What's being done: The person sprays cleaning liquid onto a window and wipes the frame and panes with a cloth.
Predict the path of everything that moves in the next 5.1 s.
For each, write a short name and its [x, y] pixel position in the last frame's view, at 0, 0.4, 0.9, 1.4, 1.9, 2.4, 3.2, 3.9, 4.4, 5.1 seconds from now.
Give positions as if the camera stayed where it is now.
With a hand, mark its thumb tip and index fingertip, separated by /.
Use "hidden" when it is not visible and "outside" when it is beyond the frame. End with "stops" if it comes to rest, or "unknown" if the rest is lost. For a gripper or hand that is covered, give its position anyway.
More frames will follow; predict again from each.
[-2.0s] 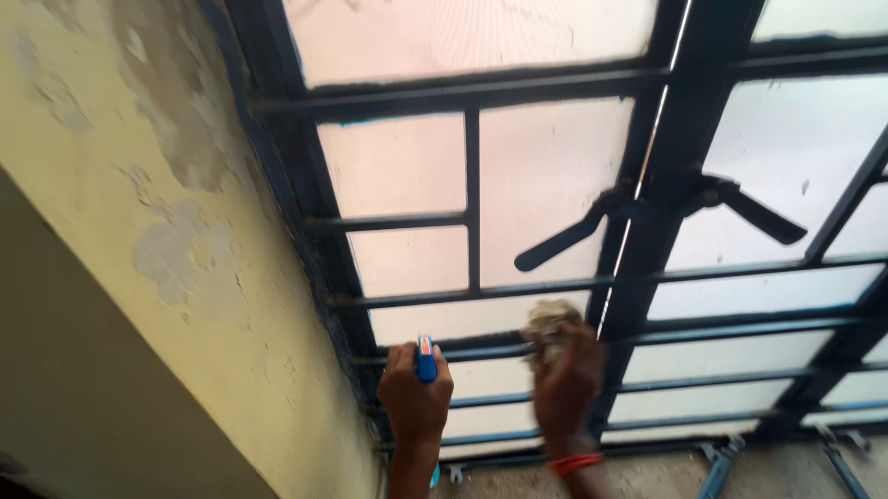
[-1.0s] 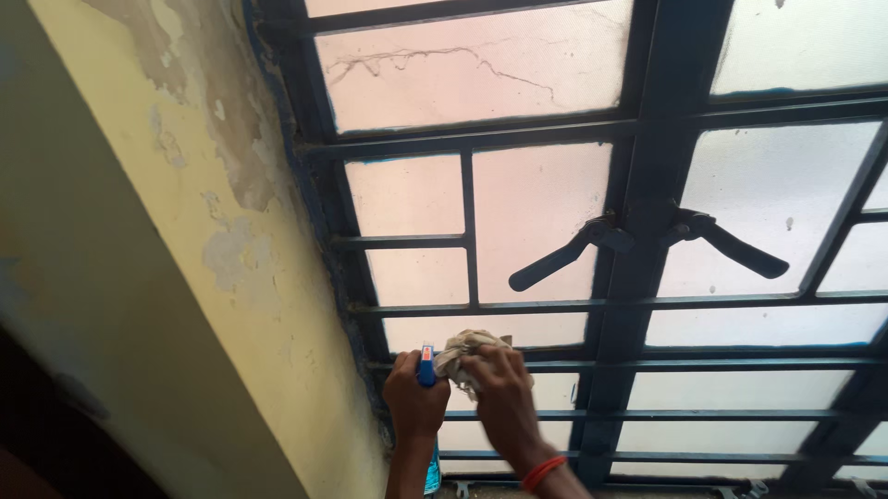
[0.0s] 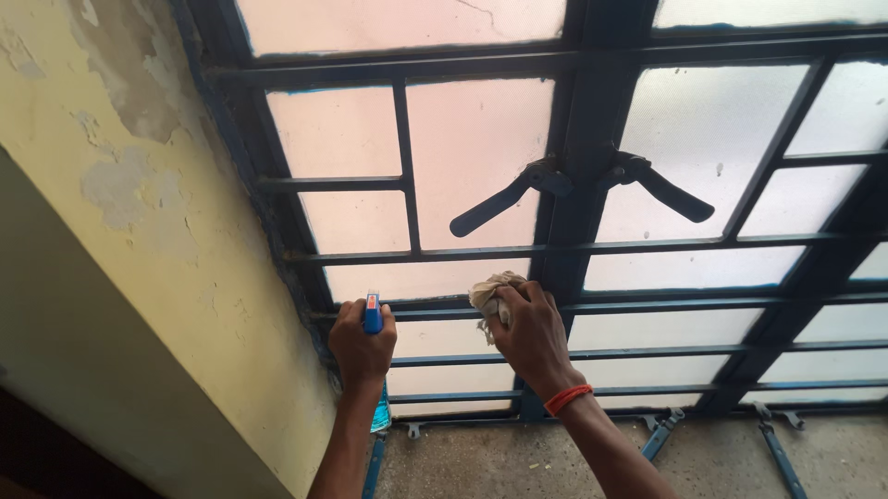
crumpled beige cloth: [495, 297] [410, 295] [492, 290] [480, 292] [409, 291] [500, 287] [457, 290] [416, 292] [460, 286] [477, 286]
right hand: [486, 319]/[496, 289] [398, 319]/[397, 300] [481, 305]/[491, 289] [480, 308]/[487, 279] [394, 315]/[390, 295] [494, 302]/[499, 284] [448, 311]/[455, 293] [415, 316]/[413, 296] [447, 303]/[456, 282] [465, 300]/[476, 281]

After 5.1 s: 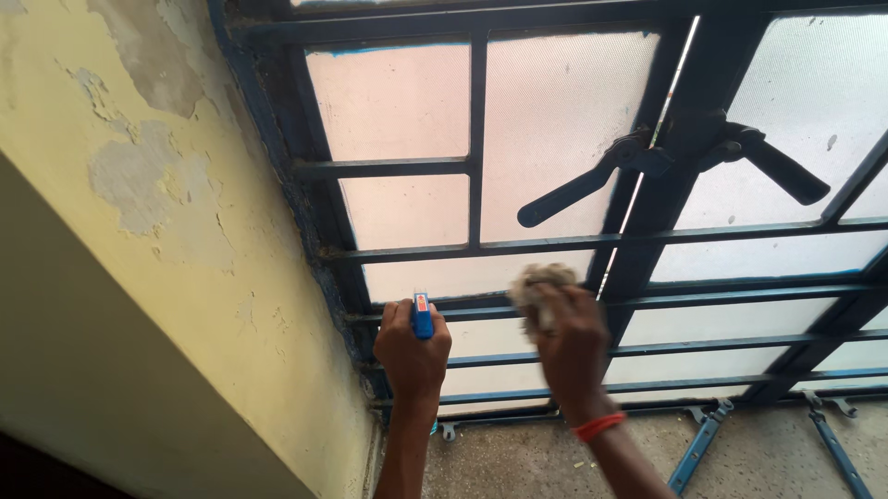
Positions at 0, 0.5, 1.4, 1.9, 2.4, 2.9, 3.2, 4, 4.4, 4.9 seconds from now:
spray bottle with blue nozzle: [422, 320] [424, 323] [423, 320] [424, 320] [423, 320] [469, 310] [515, 299] [512, 298] [483, 310] [368, 340]
crumpled beige cloth: [542, 291] [539, 295] [567, 293] [470, 298] [565, 289] [583, 295] [583, 298] [575, 297] [576, 294] [417, 301]
left hand: [427, 308]/[420, 309] [430, 310]/[422, 307] [429, 308]/[419, 306] [433, 313]/[423, 315] [435, 304]/[422, 303] [480, 303]/[472, 313] [526, 290]/[516, 296] [521, 289]/[511, 294] [496, 293]/[489, 302] [383, 324]/[369, 318]
right hand: [528, 306]/[541, 285] [531, 316]/[542, 291] [554, 309]/[569, 288] [452, 327]/[464, 295] [551, 301]/[578, 288] [575, 318]/[584, 290] [584, 319]/[598, 290] [565, 321]/[587, 293] [568, 316]/[589, 292] [396, 336]/[383, 312]

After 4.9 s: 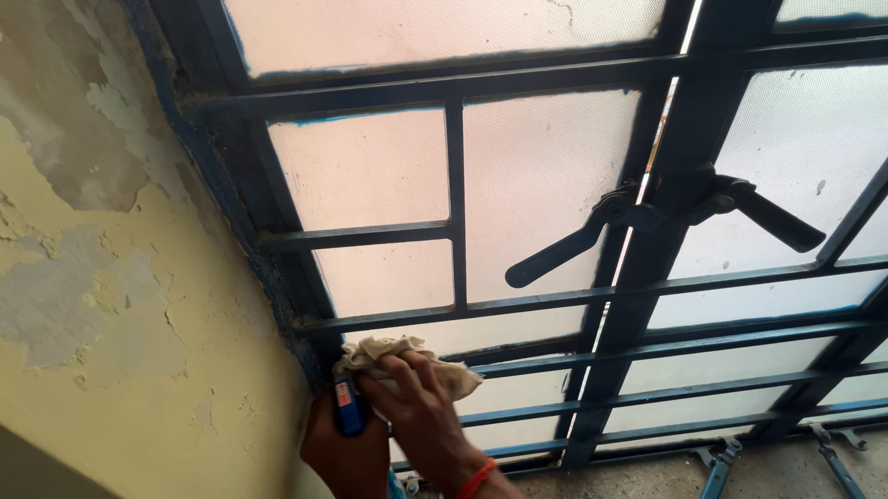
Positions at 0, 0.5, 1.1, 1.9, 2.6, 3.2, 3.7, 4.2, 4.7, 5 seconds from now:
spray bottle with blue nozzle: [350, 412] [360, 408] [363, 403] [408, 399] [394, 402] [398, 399] [397, 397] [395, 392] [400, 399] [393, 402]
crumpled beige cloth: [402, 362] [570, 347] [481, 356] [562, 343] [526, 347] [450, 354] [588, 346] [450, 351] [597, 343] [435, 353]
left hand: [366, 392]/[350, 385] [370, 387]/[368, 399] [371, 385]/[364, 388] [412, 383]/[384, 372] [403, 386]/[397, 389] [413, 385]/[401, 384] [407, 380]/[398, 380] [413, 383]/[394, 374] [410, 381]/[397, 378] [414, 391]/[397, 378]
right hand: [381, 402]/[366, 378] [558, 377]/[560, 351] [480, 390]/[449, 363] [528, 354]/[567, 330] [521, 372]/[515, 348] [437, 380]/[431, 361] [576, 361]/[581, 337] [437, 378]/[427, 355] [587, 355]/[602, 337] [424, 385]/[421, 364]

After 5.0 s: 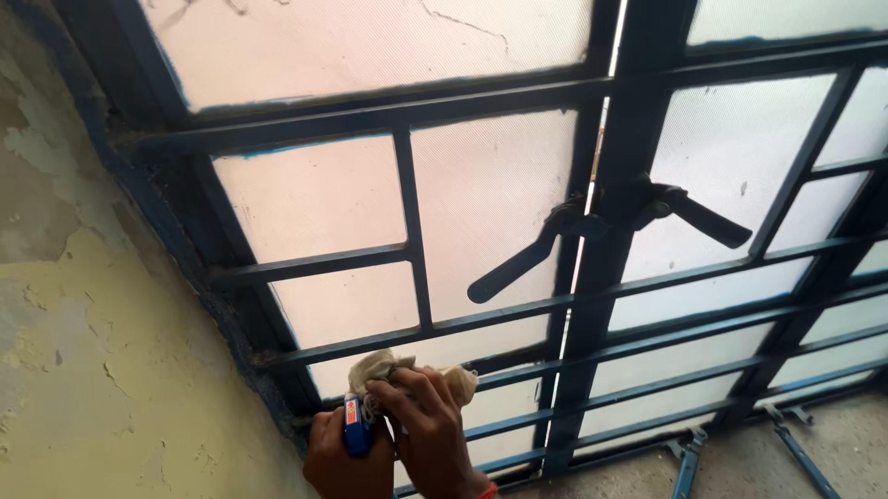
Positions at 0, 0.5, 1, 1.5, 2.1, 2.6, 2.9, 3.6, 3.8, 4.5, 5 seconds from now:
spray bottle with blue nozzle: [357, 431] [361, 427] [351, 430] [361, 425] [376, 421] [391, 427] [398, 431] [397, 450] [391, 450] [353, 436] [343, 435]
crumpled beige cloth: [397, 376] [554, 345] [401, 377] [583, 352] [547, 351] [506, 351] [530, 347] [525, 352] [428, 375] [515, 363] [519, 362]
left hand: [378, 417]/[359, 406] [369, 404]/[356, 403] [373, 414]/[358, 410] [370, 403]/[358, 406] [380, 402]/[365, 404] [398, 409]/[373, 398] [406, 408]/[378, 398] [400, 427]/[390, 428] [396, 428]/[385, 424] [363, 419]/[342, 410] [354, 410]/[333, 406]
right hand: [388, 410]/[383, 389] [546, 354]/[562, 331] [382, 402]/[374, 381] [592, 367]/[592, 345] [533, 373]/[527, 347] [512, 369]/[493, 349] [523, 363]/[528, 338] [520, 372]/[512, 348] [422, 398]/[408, 376] [510, 386]/[498, 359] [520, 381]/[509, 361]

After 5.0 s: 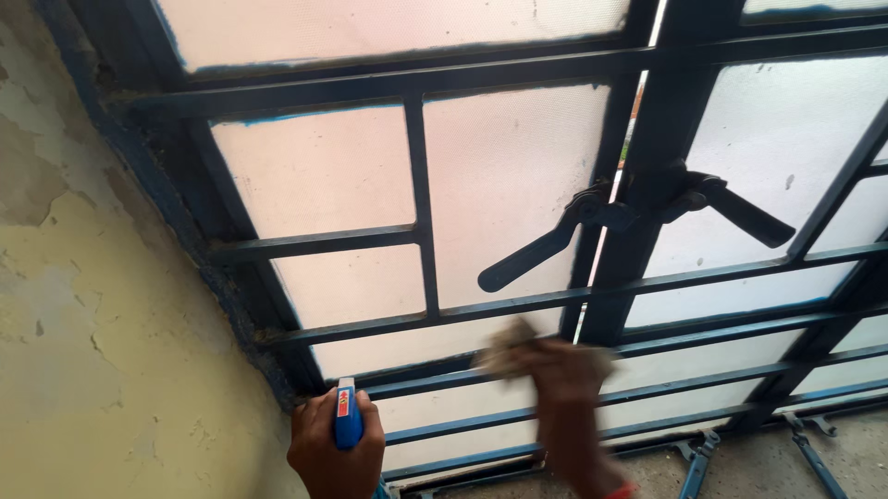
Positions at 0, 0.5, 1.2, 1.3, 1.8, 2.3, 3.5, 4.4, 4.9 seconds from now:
spray bottle with blue nozzle: [347, 419] [342, 420] [352, 415] [355, 419] [425, 401] [488, 398] [502, 396] [434, 466] [412, 479]
crumpled beige cloth: [530, 353] [390, 369] [696, 301] [663, 294] [673, 336] [583, 355] [571, 398] [479, 410] [469, 404]
left hand: [359, 394]/[338, 389] [363, 403]/[336, 387] [365, 404]/[332, 395] [369, 403]/[337, 396] [435, 390]/[406, 378] [497, 386]/[471, 362] [505, 381]/[479, 365] [450, 443]/[446, 453] [424, 454]/[423, 466]
right hand: [530, 373]/[520, 352] [375, 392]/[369, 374] [692, 321]/[722, 303] [647, 321]/[677, 300] [669, 351]/[688, 326] [596, 373]/[601, 339] [575, 427]/[566, 399] [482, 428]/[476, 407] [471, 424]/[477, 401]

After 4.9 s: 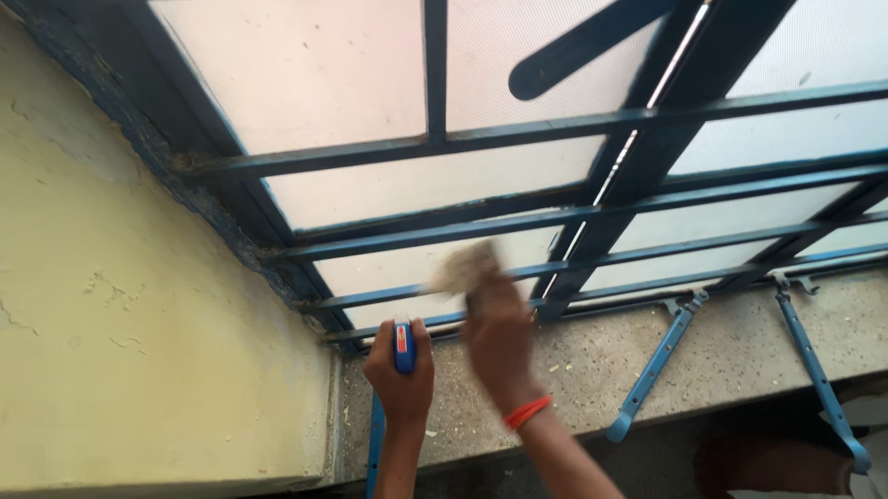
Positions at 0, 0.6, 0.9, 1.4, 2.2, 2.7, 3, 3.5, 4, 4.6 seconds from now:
spray bottle with blue nozzle: [404, 347] [407, 381] [406, 382] [408, 374] [411, 382] [410, 387] [412, 385] [405, 381] [524, 349] [567, 320]
crumpled beige cloth: [468, 269] [429, 317] [513, 294] [468, 303] [521, 309] [396, 332] [525, 303] [513, 301] [612, 297] [650, 276]
left hand: [416, 322]/[415, 334] [415, 355]/[412, 364] [413, 352]/[406, 352] [419, 346]/[412, 347] [417, 358]/[410, 359] [419, 363]/[410, 357] [420, 363]/[411, 361] [416, 357]/[410, 356] [535, 335]/[529, 335] [587, 305]/[578, 309]
right hand: [469, 291]/[477, 266] [425, 331]/[439, 309] [520, 310]/[528, 285] [482, 312]/[480, 289] [536, 313]/[527, 296] [408, 345]/[391, 332] [535, 321]/[530, 294] [522, 314]/[525, 289] [619, 307]/[621, 285] [659, 287]/[660, 265]

